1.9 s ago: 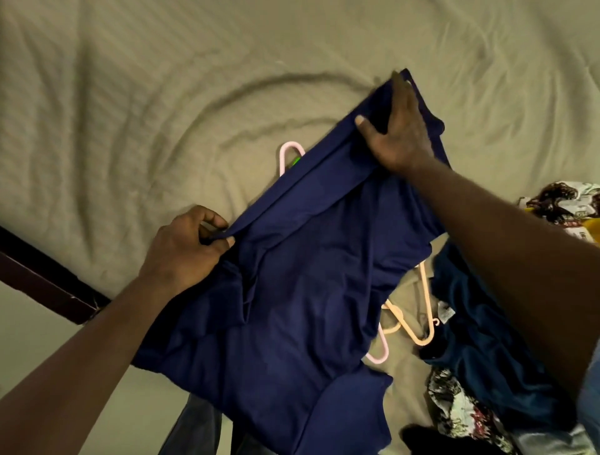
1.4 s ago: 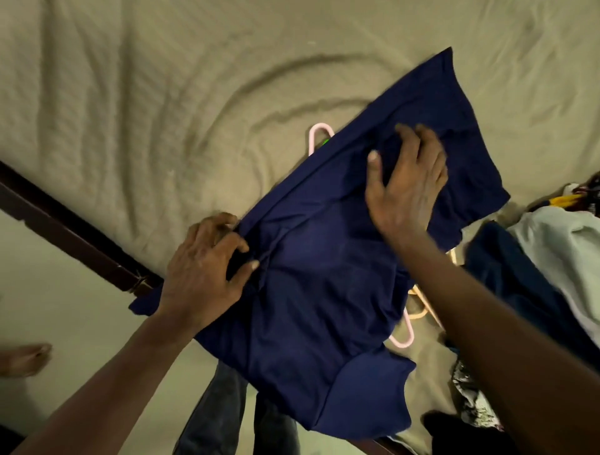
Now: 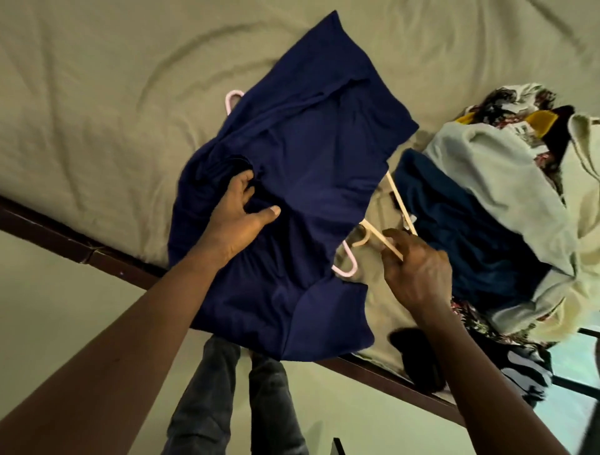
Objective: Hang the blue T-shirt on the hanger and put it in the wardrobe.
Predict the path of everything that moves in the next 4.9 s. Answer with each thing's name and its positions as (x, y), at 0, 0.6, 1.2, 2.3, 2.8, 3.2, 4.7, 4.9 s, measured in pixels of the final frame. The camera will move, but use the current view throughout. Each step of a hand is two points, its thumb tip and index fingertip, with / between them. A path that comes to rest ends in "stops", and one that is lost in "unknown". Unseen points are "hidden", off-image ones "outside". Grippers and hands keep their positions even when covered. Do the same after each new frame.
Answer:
navy blue T-shirt: (286, 197) (292, 194) (282, 213) (265, 192) (272, 194) (270, 187) (260, 192) (244, 179)
peach plastic hanger: (382, 206) (371, 232) (381, 230) stops
left hand: (280, 209)/(254, 172) (272, 261)/(250, 220) (171, 287)/(173, 292) (172, 167)/(169, 177) (236, 205)/(219, 189) (228, 207)/(227, 202) (203, 192)/(204, 186) (202, 138)/(206, 128)
right hand: (388, 251)/(389, 238) (349, 300)/(367, 283) (286, 239)/(294, 230) (296, 30)/(300, 18) (332, 35)/(352, 59) (351, 29)/(355, 28) (329, 40)/(341, 31) (227, 98)/(260, 105)

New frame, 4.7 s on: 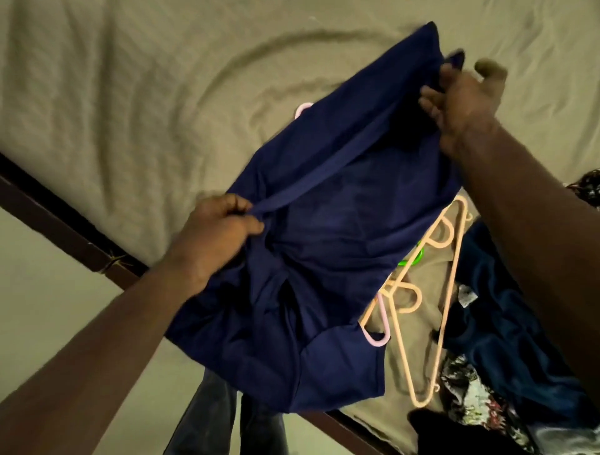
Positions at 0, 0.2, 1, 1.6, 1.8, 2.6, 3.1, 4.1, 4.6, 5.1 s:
navy blue T-shirt: (319, 235) (315, 230) (389, 225) (380, 228) (380, 226) (388, 230) (400, 233) (495, 274) (469, 273) (460, 270)
pink plastic hanger: (380, 324) (380, 324) (380, 324) (284, 219) (279, 225) (264, 180) (351, 412) (495, 419) outside (461, 414)
left hand: (257, 223)/(261, 219) (277, 168)/(286, 158) (352, 343)/(345, 323) (286, 262)/(256, 244) (266, 255)/(258, 246) outside (340, 285)/(334, 328) (537, 263)/(587, 323) outside outside
right hand: (445, 77)/(462, 70) (333, 140)/(356, 144) (413, 301)/(410, 303) (412, 327)/(439, 313) (389, 323)/(415, 310) (424, 340)/(420, 328) (427, 373)/(447, 343) (451, 415)/(479, 414) (470, 403)/(468, 390) outside/(508, 399)

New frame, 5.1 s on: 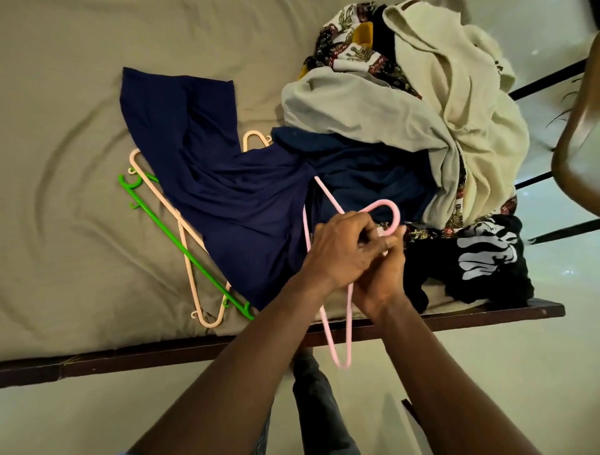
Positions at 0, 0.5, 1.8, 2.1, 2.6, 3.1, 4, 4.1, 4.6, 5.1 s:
navy blue T-shirt: (230, 183) (235, 187) (281, 196) (278, 200) (285, 203) (326, 183) hidden hidden hidden hidden
pink plastic hanger: (330, 258) (340, 249) (357, 223) (357, 217) (355, 213) (410, 196) hidden hidden hidden hidden
left hand: (395, 240)/(375, 241) (306, 206)/(293, 197) (318, 261)/(327, 236) (302, 288)/(306, 265) (331, 336)/(324, 311) (357, 271)/(386, 259) unknown
right hand: (400, 227)/(347, 223) (316, 306)/(377, 260) (371, 230)/(356, 230) (373, 224)/(361, 224) (357, 216)/(348, 213) (387, 228)/(377, 232) unknown

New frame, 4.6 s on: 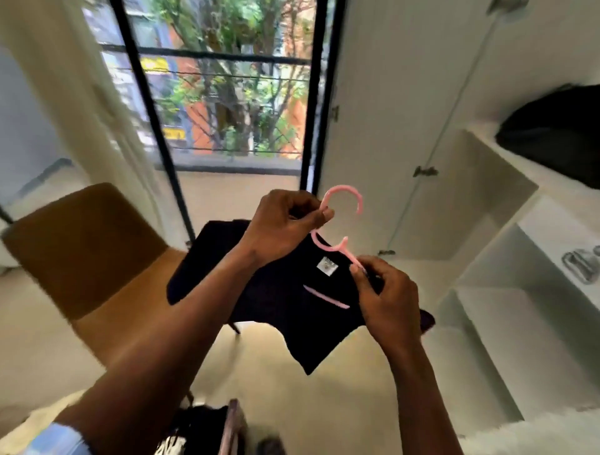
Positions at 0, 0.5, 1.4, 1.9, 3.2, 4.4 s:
navy blue T-shirt: (300, 296) (414, 197) outside outside hidden hidden
pink plastic hanger: (328, 263) (435, 153) outside outside hidden hidden
left hand: (332, 208)/(324, 221) (413, 131)/(412, 137) outside outside unknown
right hand: (353, 266)/(350, 258) (466, 155)/(467, 144) outside unknown

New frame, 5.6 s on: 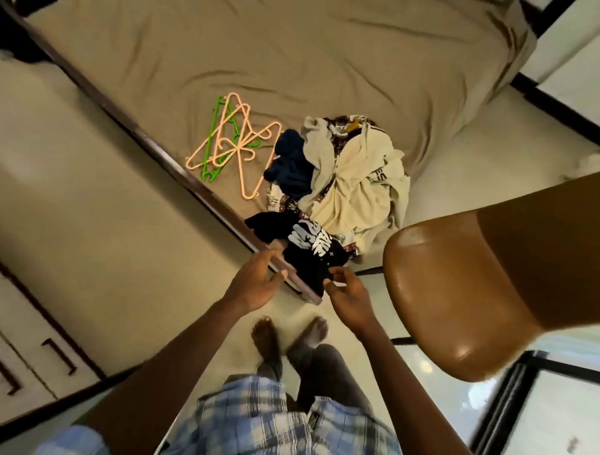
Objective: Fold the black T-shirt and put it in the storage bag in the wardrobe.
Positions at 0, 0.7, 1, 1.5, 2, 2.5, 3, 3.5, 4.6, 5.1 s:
black T-shirt with white lettering: (302, 244) (302, 246) (298, 254) (280, 221) (240, 163) (191, 127) (164, 114) (167, 79) (185, 80) (177, 87)
left hand: (284, 273)/(281, 256) (296, 232)/(297, 221) (287, 233)/(298, 224) (286, 185)/(297, 180) (197, 120)/(213, 104) (120, 54)/(160, 41) (114, 29)/(133, 36) outside outside outside
right hand: (329, 283)/(331, 274) (307, 250)/(318, 252) (307, 253)/(310, 252) (301, 176)/(301, 177) (235, 148)/(243, 146) (161, 69)/(163, 54) (131, 46)/(141, 18) (126, 17)/(144, 23) outside (126, 9)/outside

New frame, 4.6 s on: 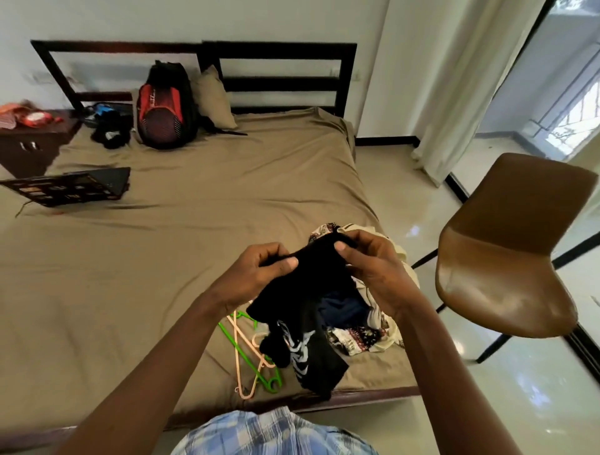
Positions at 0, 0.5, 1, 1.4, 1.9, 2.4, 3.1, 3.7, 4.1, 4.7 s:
black T-shirt with white lettering: (305, 310) (299, 321) (265, 305) (239, 306) (274, 319) (288, 342) (287, 326) (240, 268) (199, 210) (228, 311)
left hand: (299, 260)/(287, 271) (292, 241)/(297, 257) (184, 190)/(191, 211) (104, 209)/(113, 207) (172, 240)/(177, 244) (177, 242)/(186, 254) (125, 282)/(139, 288) (151, 193)/(156, 197) (103, 174)/(112, 175) (145, 361)/(142, 374)
right hand: (338, 245)/(332, 241) (291, 299)/(289, 271) (287, 325)/(299, 311) (342, 323)/(343, 319) (364, 285)/(365, 281) (373, 301)/(374, 299) (381, 274)/(380, 274) (318, 214)/(318, 212) (302, 193)/(303, 191) (309, 371)/(302, 363)

